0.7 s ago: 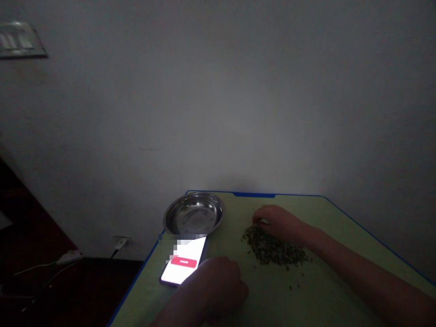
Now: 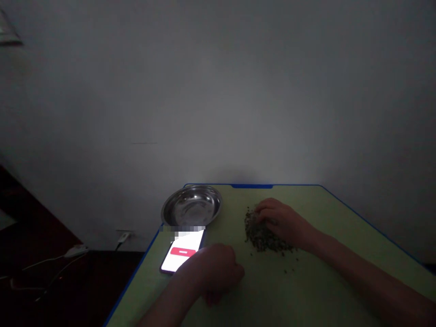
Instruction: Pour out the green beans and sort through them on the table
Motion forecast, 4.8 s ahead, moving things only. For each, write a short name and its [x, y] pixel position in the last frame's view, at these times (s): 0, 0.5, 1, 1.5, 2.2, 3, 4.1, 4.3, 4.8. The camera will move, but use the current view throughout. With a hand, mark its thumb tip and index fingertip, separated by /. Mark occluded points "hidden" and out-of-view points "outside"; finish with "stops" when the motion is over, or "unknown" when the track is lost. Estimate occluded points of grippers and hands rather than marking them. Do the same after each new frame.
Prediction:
clear plastic protractor: [267, 227] [290, 248] [304, 273] [292, 235] [280, 251] [277, 228] [278, 221] [267, 227] [254, 249]
pile of green beans: [266, 235] [268, 230] [271, 230] [272, 231] [270, 229] [262, 227] [265, 229] [263, 229] [273, 225]
right hand: [270, 222]/[259, 228] [293, 237]/[292, 246] [298, 268]/[292, 268] [298, 232]/[294, 236] [288, 257]/[280, 259] [280, 225]/[273, 226] [278, 220]/[268, 217] [270, 225]/[260, 220] [264, 249]/[255, 247]

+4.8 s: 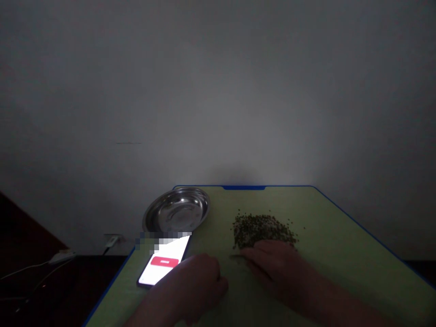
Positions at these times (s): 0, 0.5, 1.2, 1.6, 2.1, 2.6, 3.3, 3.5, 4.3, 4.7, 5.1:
clear plastic protractor: [241, 258] [249, 241] [269, 217] [275, 224] [298, 214] [299, 219] [306, 235] [302, 248] [282, 242] [270, 234] [259, 229]
pile of green beans: [262, 231] [258, 226] [261, 232] [260, 232] [261, 233] [261, 233] [261, 233] [261, 233] [256, 230] [250, 230] [250, 232]
left hand: [220, 281]/[207, 306] [219, 281]/[208, 306] [219, 282]/[207, 307] [220, 274]/[210, 298] [221, 275]/[210, 305] [220, 273]/[211, 297] stops
right hand: [250, 258]/[242, 256] [256, 244]/[253, 248] [271, 214]/[270, 216] [275, 219]/[274, 222] [301, 213]/[296, 209] [300, 217]/[295, 211] [302, 230]/[304, 234] [307, 244]/[307, 249] [287, 245]/[283, 251] [271, 234]/[265, 236] [261, 226]/[254, 229]

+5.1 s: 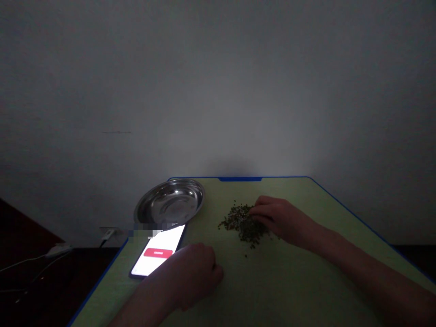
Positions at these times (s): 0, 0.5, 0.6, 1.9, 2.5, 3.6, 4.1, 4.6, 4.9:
clear plastic protractor: [253, 219] [272, 213] [274, 217] [292, 255] [305, 269] [296, 267] [282, 289] outside outside
pile of green beans: [245, 223] [251, 221] [252, 222] [257, 225] stops
right hand: [256, 217]/[249, 219] [270, 209]/[266, 211] [272, 212]/[268, 214] [286, 245]/[290, 251] [296, 256]/[299, 261] [285, 253]/[292, 258] [272, 274]/[274, 275] [272, 317]/[275, 316] outside

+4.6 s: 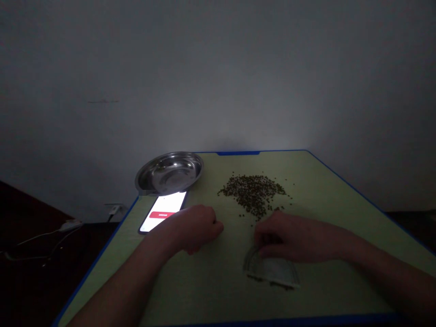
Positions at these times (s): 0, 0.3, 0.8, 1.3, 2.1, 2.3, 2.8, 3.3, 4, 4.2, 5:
clear plastic protractor: [272, 269] [271, 287] [268, 300] [268, 306] [290, 218] [281, 217] [290, 230] [281, 223] [275, 222] stops
right hand: [262, 256]/[265, 256] [261, 276]/[264, 271] [257, 294]/[257, 291] [257, 302]/[255, 299] [280, 207]/[290, 214] [271, 207]/[279, 212] [279, 220]/[290, 224] [273, 211]/[280, 216] [265, 210]/[271, 215] [266, 206]/[272, 210] [263, 208]/[269, 212]

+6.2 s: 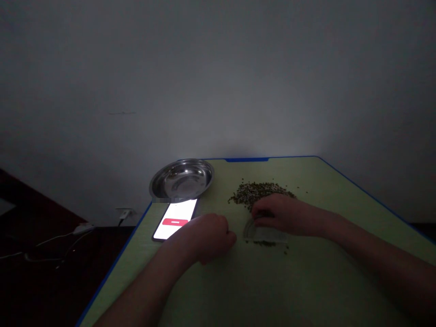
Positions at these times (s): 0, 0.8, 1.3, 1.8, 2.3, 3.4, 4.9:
clear plastic protractor: [266, 233] [298, 243] [309, 256] [303, 241] [290, 238] [220, 268] [269, 288]
left hand: [229, 234]/[219, 250] [229, 234]/[218, 249] [228, 235]/[218, 249] [227, 236]/[217, 253] [227, 233]/[216, 254] [222, 200]/[214, 217] [230, 208]/[219, 224]
right hand: [256, 223]/[257, 225] [284, 234]/[289, 240] [293, 245]/[298, 250] [291, 232]/[299, 240] [281, 229]/[287, 237] [220, 258]/[219, 258] [257, 273]/[255, 273]

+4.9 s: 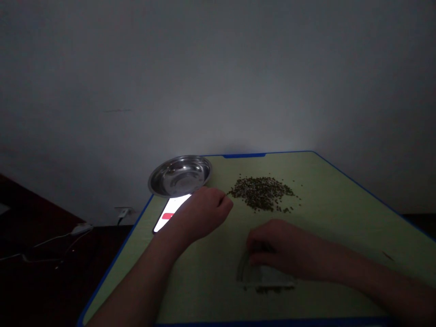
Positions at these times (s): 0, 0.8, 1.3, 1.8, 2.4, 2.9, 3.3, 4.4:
clear plastic protractor: [265, 273] [272, 301] [286, 242] [287, 282] [283, 302] [316, 201] [313, 175] [280, 196]
left hand: [227, 201]/[217, 216] [228, 201]/[218, 215] [229, 202]/[218, 217] [231, 203]/[221, 218] [234, 205]/[222, 219] [238, 203]/[222, 220] [235, 205]/[222, 222] [234, 209]/[221, 225]
right hand: [253, 261]/[252, 261] [259, 291]/[255, 291] [273, 234]/[280, 240] [277, 270]/[280, 275] [276, 291]/[275, 295] [305, 201]/[313, 209] [309, 169]/[318, 179] [270, 184]/[275, 191]

